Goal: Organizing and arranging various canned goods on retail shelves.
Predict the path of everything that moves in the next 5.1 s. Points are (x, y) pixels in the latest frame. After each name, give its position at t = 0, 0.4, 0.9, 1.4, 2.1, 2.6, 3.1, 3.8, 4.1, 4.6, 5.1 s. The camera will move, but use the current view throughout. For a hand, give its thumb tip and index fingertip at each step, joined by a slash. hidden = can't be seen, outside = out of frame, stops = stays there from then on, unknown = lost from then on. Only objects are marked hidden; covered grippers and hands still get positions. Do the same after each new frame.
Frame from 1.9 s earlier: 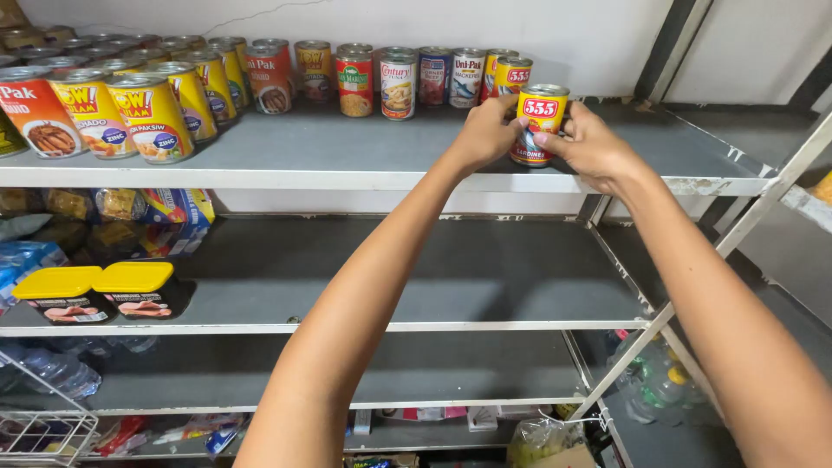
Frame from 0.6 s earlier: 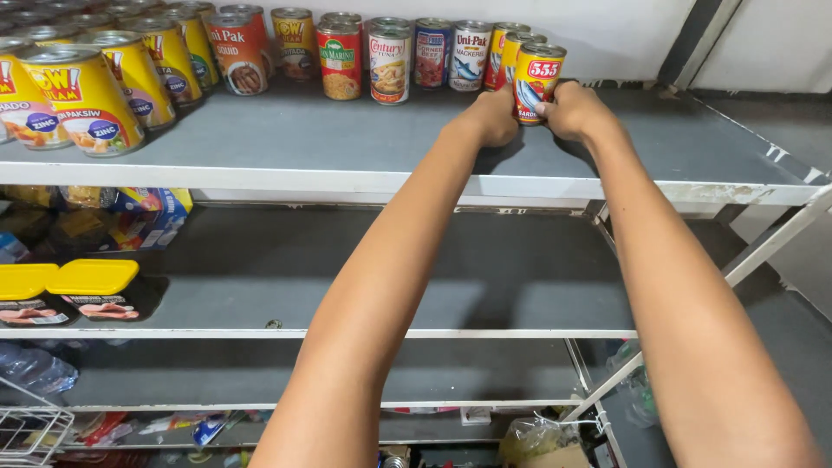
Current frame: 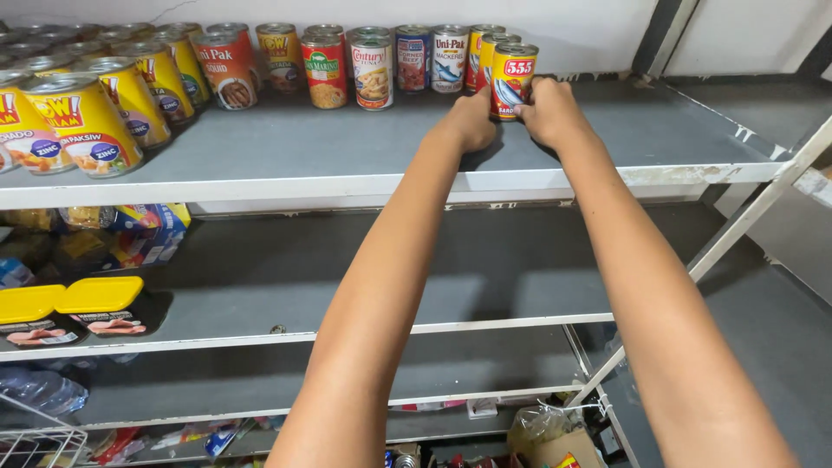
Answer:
yellow and red 555 sardines can: (512, 82) (516, 78) (512, 86) (517, 89) (497, 98) stops
left hand: (487, 126)/(485, 87) (491, 125)/(477, 74) (491, 124)/(477, 79) (483, 112)/(472, 100) (538, 225)/(534, 170) outside unknown
right hand: (514, 108)/(525, 94) (493, 105)/(493, 87) (497, 111)/(491, 97) (509, 130)/(508, 98) (551, 249)/(573, 187) outside unknown

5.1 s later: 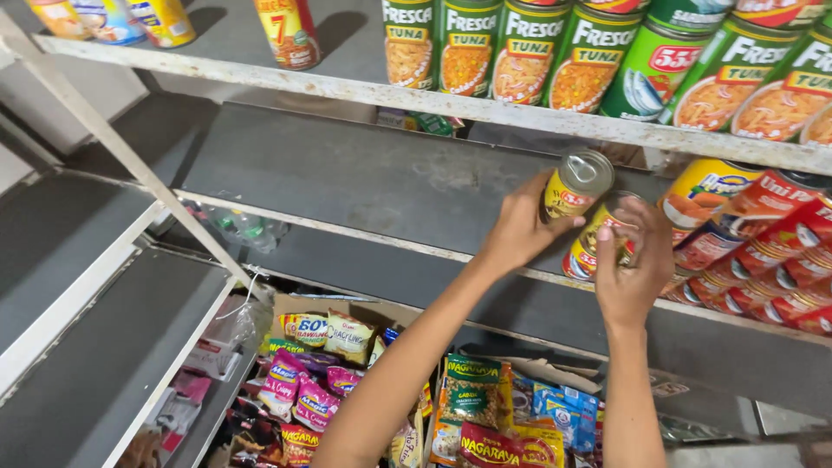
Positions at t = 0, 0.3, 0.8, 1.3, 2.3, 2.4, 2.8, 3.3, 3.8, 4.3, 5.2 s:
yellow 555 Spanish-style sardines can: (575, 186) (465, 233) (241, 289) outside outside outside outside outside outside outside outside
left hand: (580, 218)/(561, 174) (475, 256)/(459, 201) (301, 320)/(269, 252) (94, 365)/(72, 306) outside outside outside outside outside outside outside
right hand: (608, 226)/(627, 202) (469, 251)/(480, 209) (304, 262)/(298, 243) (96, 300)/(90, 260) outside outside outside outside outside outside outside

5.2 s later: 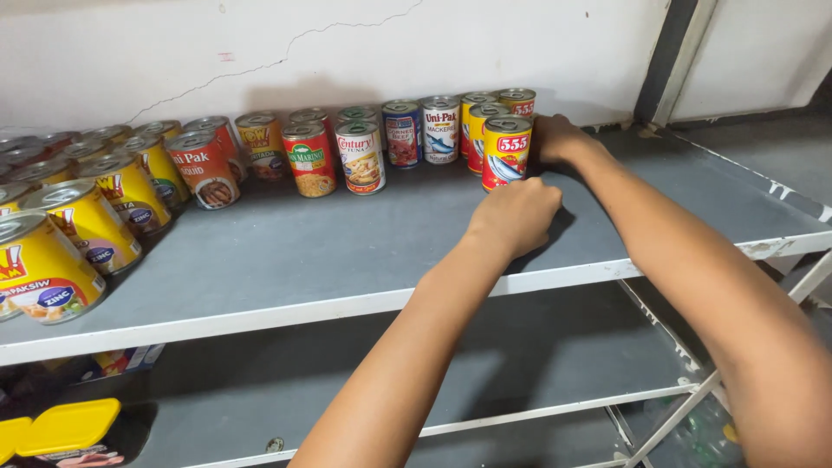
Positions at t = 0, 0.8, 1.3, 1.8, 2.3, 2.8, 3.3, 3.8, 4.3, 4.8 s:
left hand: (537, 222)/(543, 212) (536, 214)/(532, 205) outside unknown
right hand: (521, 150)/(526, 133) (597, 236)/(585, 218) (692, 422)/(710, 381) unknown

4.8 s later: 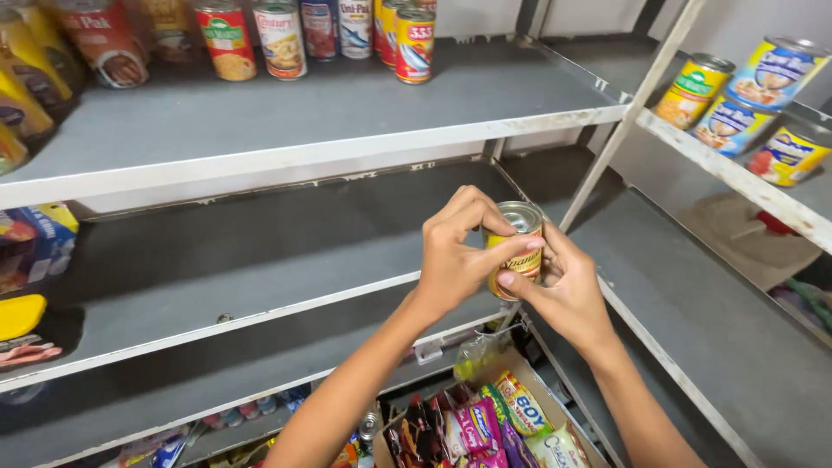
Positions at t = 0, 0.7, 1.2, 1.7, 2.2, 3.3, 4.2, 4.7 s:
yellow 555 Spanish-style sardines can: (515, 250) (486, 61) (458, 49) (443, 39) (428, 38) hidden (429, 34) (429, 34)
left hand: (531, 242)/(505, 232) (481, 53)/(473, 34) (426, 48)/(429, 32) (406, 26)/(414, 24) (403, 32)/(406, 36) (420, 30)/(428, 1) (660, 277)/(685, 253) outside
right hand: (503, 277)/(514, 224) (471, 72)/(483, 39) (445, 72)/(455, 59) (438, 58)/(434, 44) (439, 59)/(441, 37) (465, 89)/(470, 60) (694, 289)/(724, 252) outside

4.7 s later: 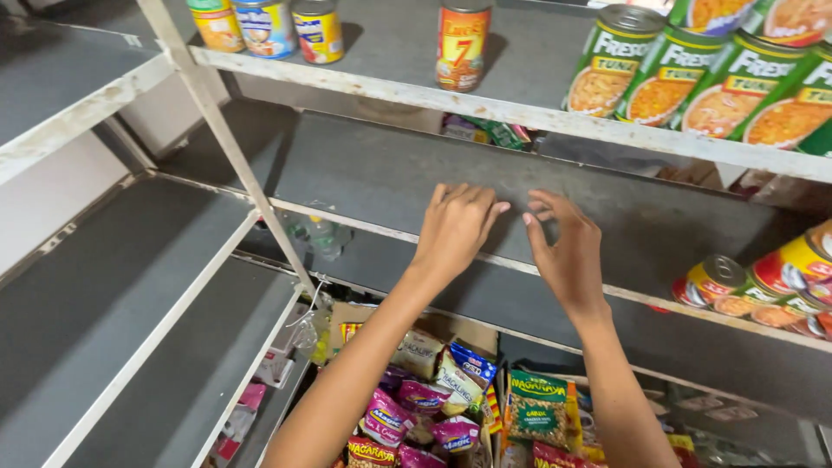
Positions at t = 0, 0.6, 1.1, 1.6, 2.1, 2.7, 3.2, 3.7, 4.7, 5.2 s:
yellow and red 555 sardines can: (707, 281) (707, 281) (720, 269) (706, 269) (646, 266) (525, 258) (362, 274) (38, 258) outside outside
left hand: (504, 205)/(489, 209) (667, 263)/(674, 256) (720, 288)/(713, 241) (711, 289)/(707, 243) (647, 286)/(652, 242) (540, 280)/(519, 236) (392, 295)/(353, 261) (57, 277)/(6, 224) outside outside
right hand: (527, 218)/(534, 192) (700, 274)/(706, 260) (753, 297)/(754, 287) (733, 291)/(759, 283) (640, 282)/(648, 258) (539, 281)/(543, 238) (366, 315)/(367, 249) (77, 292)/(46, 222) outside outside

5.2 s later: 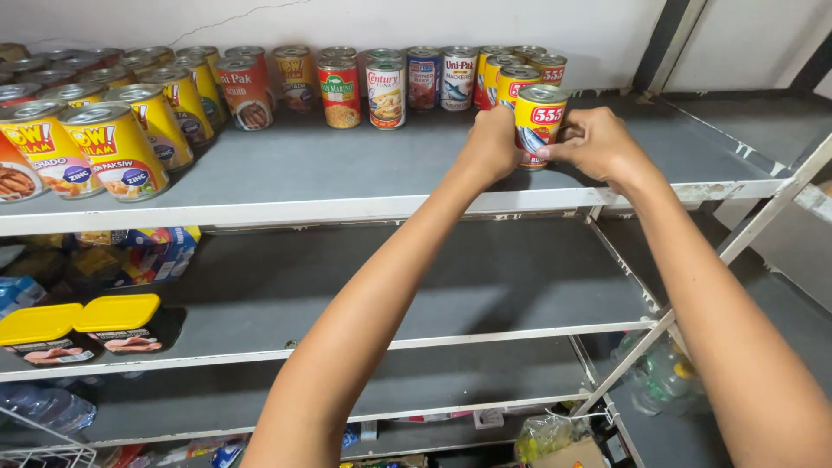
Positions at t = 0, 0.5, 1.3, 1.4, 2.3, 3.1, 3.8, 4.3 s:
yellow and red 555 sardines can: (537, 126) (536, 123) (530, 119) (531, 117) (552, 154) hidden hidden hidden
left hand: (529, 157)/(510, 130) (526, 154)/(505, 129) (524, 148)/(500, 131) (528, 149)/(500, 132) (564, 275)/(539, 214) outside unknown
right hand: (540, 152)/(537, 129) (538, 152)/(537, 136) (533, 146)/(544, 139) (532, 144)/(542, 136) (589, 299)/(624, 248) outside unknown

